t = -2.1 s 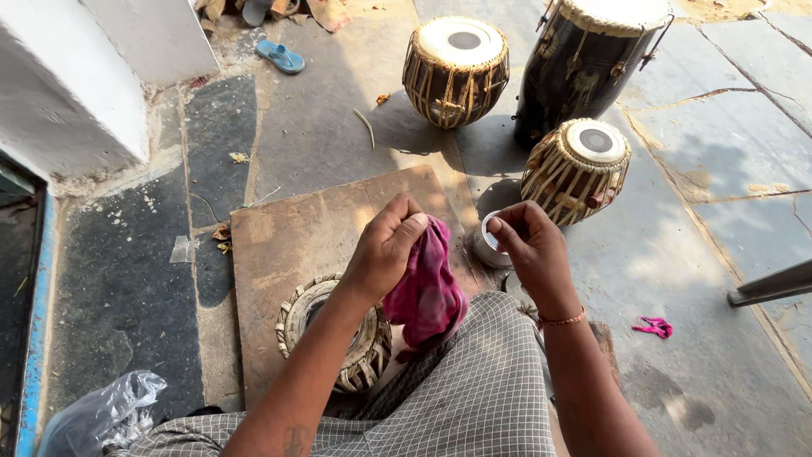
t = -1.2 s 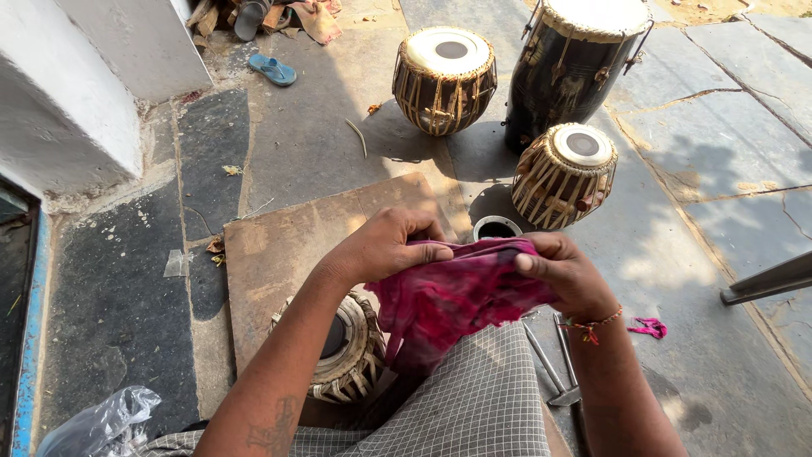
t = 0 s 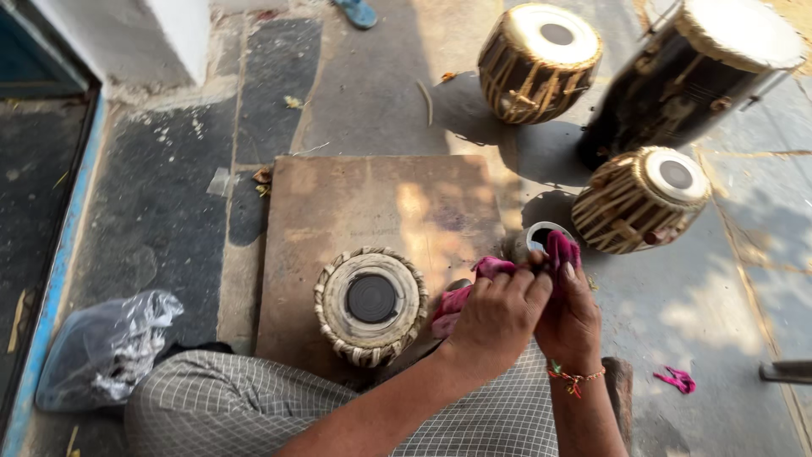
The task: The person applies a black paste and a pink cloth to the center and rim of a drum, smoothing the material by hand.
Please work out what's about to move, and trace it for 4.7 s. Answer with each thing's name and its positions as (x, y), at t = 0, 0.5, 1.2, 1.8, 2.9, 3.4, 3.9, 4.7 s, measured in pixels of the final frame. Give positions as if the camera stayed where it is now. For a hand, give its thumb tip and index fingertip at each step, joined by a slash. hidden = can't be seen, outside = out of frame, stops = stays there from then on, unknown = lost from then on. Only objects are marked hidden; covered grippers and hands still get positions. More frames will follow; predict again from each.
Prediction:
large pink cloth: (497, 274) (407, 271) (419, 276) (432, 318) (499, 369) (520, 331) (515, 338) (537, 310)
small tabla drum with braided rim: (370, 305) (375, 310) (373, 305) (386, 307) stops
left hand: (531, 308)/(540, 284) (380, 245)/(393, 251) (380, 245)/(387, 253) (379, 244)/(381, 249) (564, 310)/(546, 302) (530, 332)/(487, 300) (559, 307)/(541, 298) (549, 311)/(521, 287)
right hand: (570, 271)/(555, 242) (422, 290)/(402, 271) (433, 313)/(408, 296) (421, 365)/(409, 333) (586, 376)/(535, 299) (602, 300)/(561, 277) (576, 310)/(565, 308) (601, 298)/(549, 265)

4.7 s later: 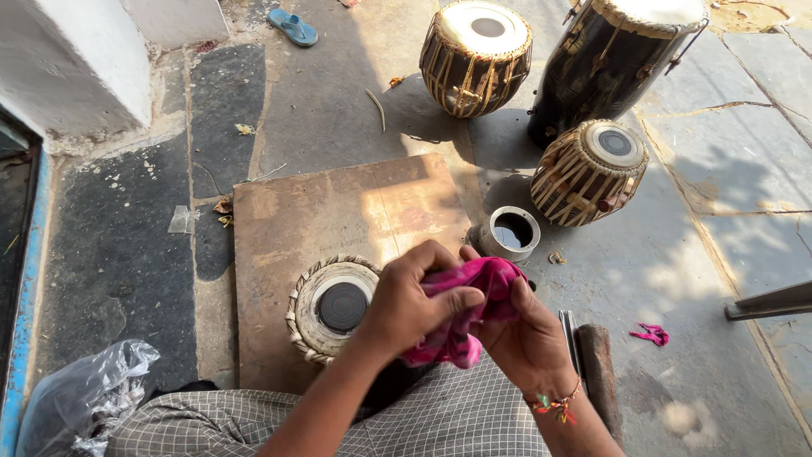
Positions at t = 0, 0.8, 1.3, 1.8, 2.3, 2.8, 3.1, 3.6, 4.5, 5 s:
large pink cloth: (472, 302) (424, 292) (370, 273) (383, 284) (397, 295) (405, 315) (445, 316) (466, 320) (496, 268) (420, 338)
small tabla drum with braided rim: (340, 310) (363, 311) (339, 306) (332, 299) (347, 293) (360, 302) (345, 290) (350, 306) stops
left hand: (478, 301)/(455, 283) (348, 265)/(338, 271) (346, 260)/(359, 255) (341, 257)/(352, 258) (347, 253)/(353, 258) (337, 262)/(341, 263) (321, 274)/(299, 260) (456, 275)/(452, 293) (497, 308)/(491, 296) (336, 251)/(352, 249)
right hand: (526, 282)/(481, 258) (419, 288)/(409, 269) (398, 286)/(368, 273) (404, 304)/(373, 282) (408, 328)/(382, 290) (408, 355)/(394, 322) (485, 296)/(455, 282) (518, 296)/(487, 293) (511, 281)/(479, 253) (422, 323)/(412, 308)

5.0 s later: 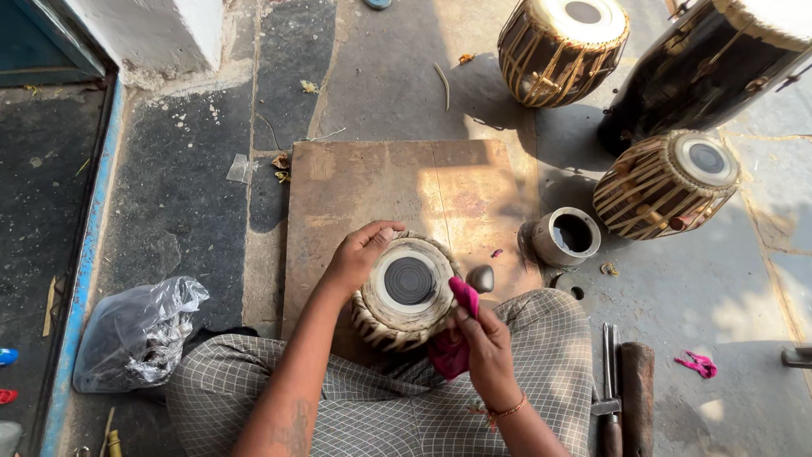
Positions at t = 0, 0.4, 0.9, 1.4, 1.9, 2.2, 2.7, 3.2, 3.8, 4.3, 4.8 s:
large pink cloth: (457, 328) (447, 251) (419, 261) (435, 274) (444, 276) (448, 288) (473, 335) (540, 303) (545, 329) (523, 274) (447, 278)
small tabla drum with braided rim: (406, 289) (399, 285) (393, 279) (392, 273) (401, 273) (405, 277) (410, 275) (411, 262) (411, 262) (411, 262) (394, 258)
left hand: (393, 232)/(404, 229) (408, 233)/(420, 237) (404, 232)/(416, 237) (403, 231)/(415, 235) (404, 225)/(413, 228) (403, 225)/(411, 227) (392, 222)/(394, 216) (509, 315)/(501, 302) (584, 300)/(570, 282) (501, 297)/(510, 278) (366, 205)/(388, 224)
right hand: (462, 315)/(453, 297) (457, 272)/(443, 251) (447, 276)/(420, 263) (454, 303)/(433, 275) (450, 311)/(433, 273) (448, 323)/(436, 284) (473, 320)/(453, 296) (605, 281)/(557, 282) (547, 342)/(522, 314) (560, 278)/(521, 250) (435, 289)/(424, 269)

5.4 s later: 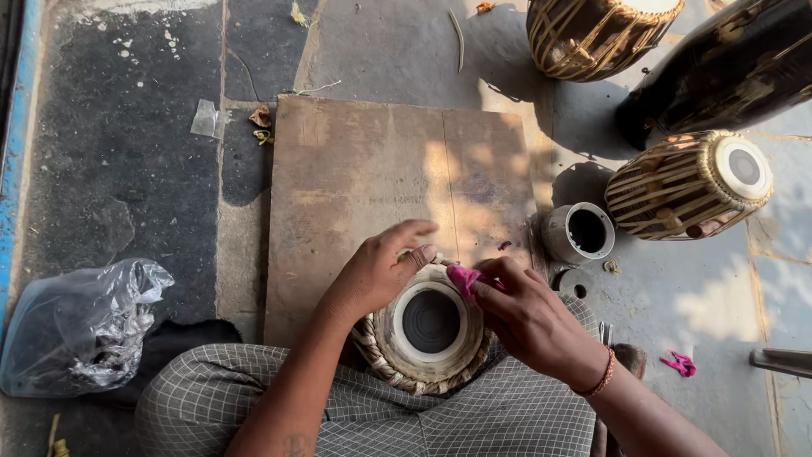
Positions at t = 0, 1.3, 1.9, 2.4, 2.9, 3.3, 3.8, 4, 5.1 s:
large pink cloth: (464, 279) (414, 355) (450, 305) (497, 392) (515, 380) (524, 347) (484, 285) (484, 281) (502, 301)
small tabla drum with braided rim: (425, 325) (425, 336) (416, 338) (441, 355) (469, 359) (464, 354) (459, 351) (457, 348) (455, 331)
left hand: (435, 250)/(434, 232) (431, 241)/(422, 244) (429, 243)/(419, 246) (417, 260)/(408, 255) (418, 314)/(415, 300) (414, 311)/(412, 301) (376, 298)/(377, 290) (311, 308)/(303, 324) (436, 271)/(432, 260)
right hand: (481, 311)/(464, 283) (445, 378)/(418, 358) (469, 331)/(447, 302) (502, 388)/(491, 370) (528, 372)/(518, 355) (539, 332)/(543, 311) (468, 296)/(473, 270) (468, 293)/(475, 268) (494, 318)/(491, 290)

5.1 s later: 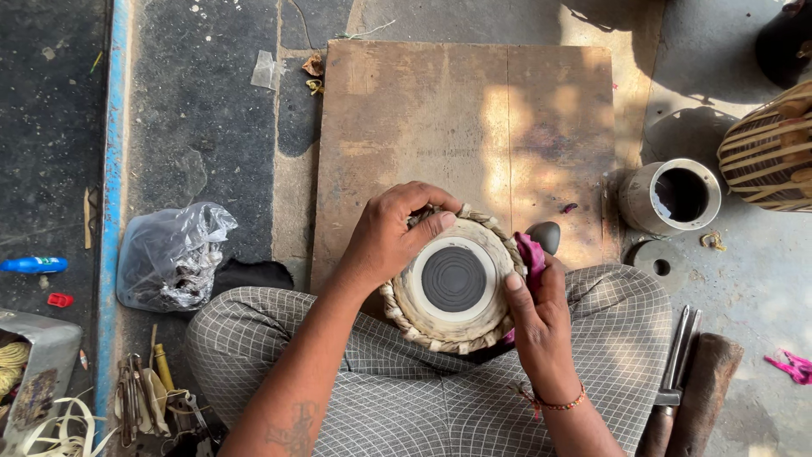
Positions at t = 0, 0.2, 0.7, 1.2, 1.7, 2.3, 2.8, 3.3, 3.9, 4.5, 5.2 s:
large pink cloth: (530, 260) (539, 273) (492, 244) (525, 281) (544, 252) (551, 271) (513, 313) hidden hidden hidden hidden
left hand: (453, 218)/(451, 207) (469, 214)/(471, 206) (471, 209)/(474, 202) (469, 206)/(472, 200) (471, 200)/(466, 200) (480, 232)/(471, 200) (473, 203)/(487, 192) stops
right hand: (516, 276)/(521, 248) (549, 276)/(541, 255) (501, 273)/(481, 233) (535, 296)/(519, 263) (557, 254)/(545, 220) (562, 269)/(558, 243) (492, 262)/(488, 234) (474, 259)/(487, 251) (474, 264)/(474, 248) (482, 252)/(481, 235) (480, 265)/(467, 243)

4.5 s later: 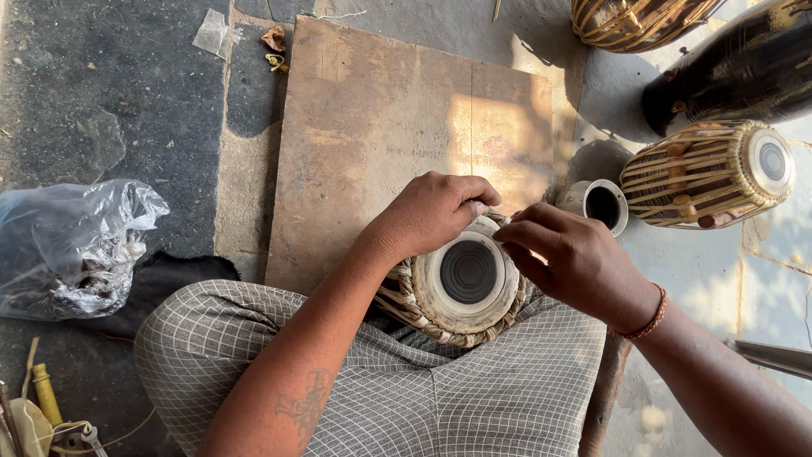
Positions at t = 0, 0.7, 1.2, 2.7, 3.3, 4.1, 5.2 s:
left hand: (482, 208)/(492, 200) (480, 208)/(491, 199) (481, 207)/(491, 201) (490, 217)/(499, 210) (481, 207)/(493, 200) (495, 194)/(501, 190) (487, 189)/(500, 176)
right hand: (505, 255)/(506, 240) (504, 268)/(496, 247) (496, 235)/(507, 226) (520, 278)/(512, 261) (575, 171)/(587, 173) (514, 272)/(499, 247) (509, 273)/(493, 249)

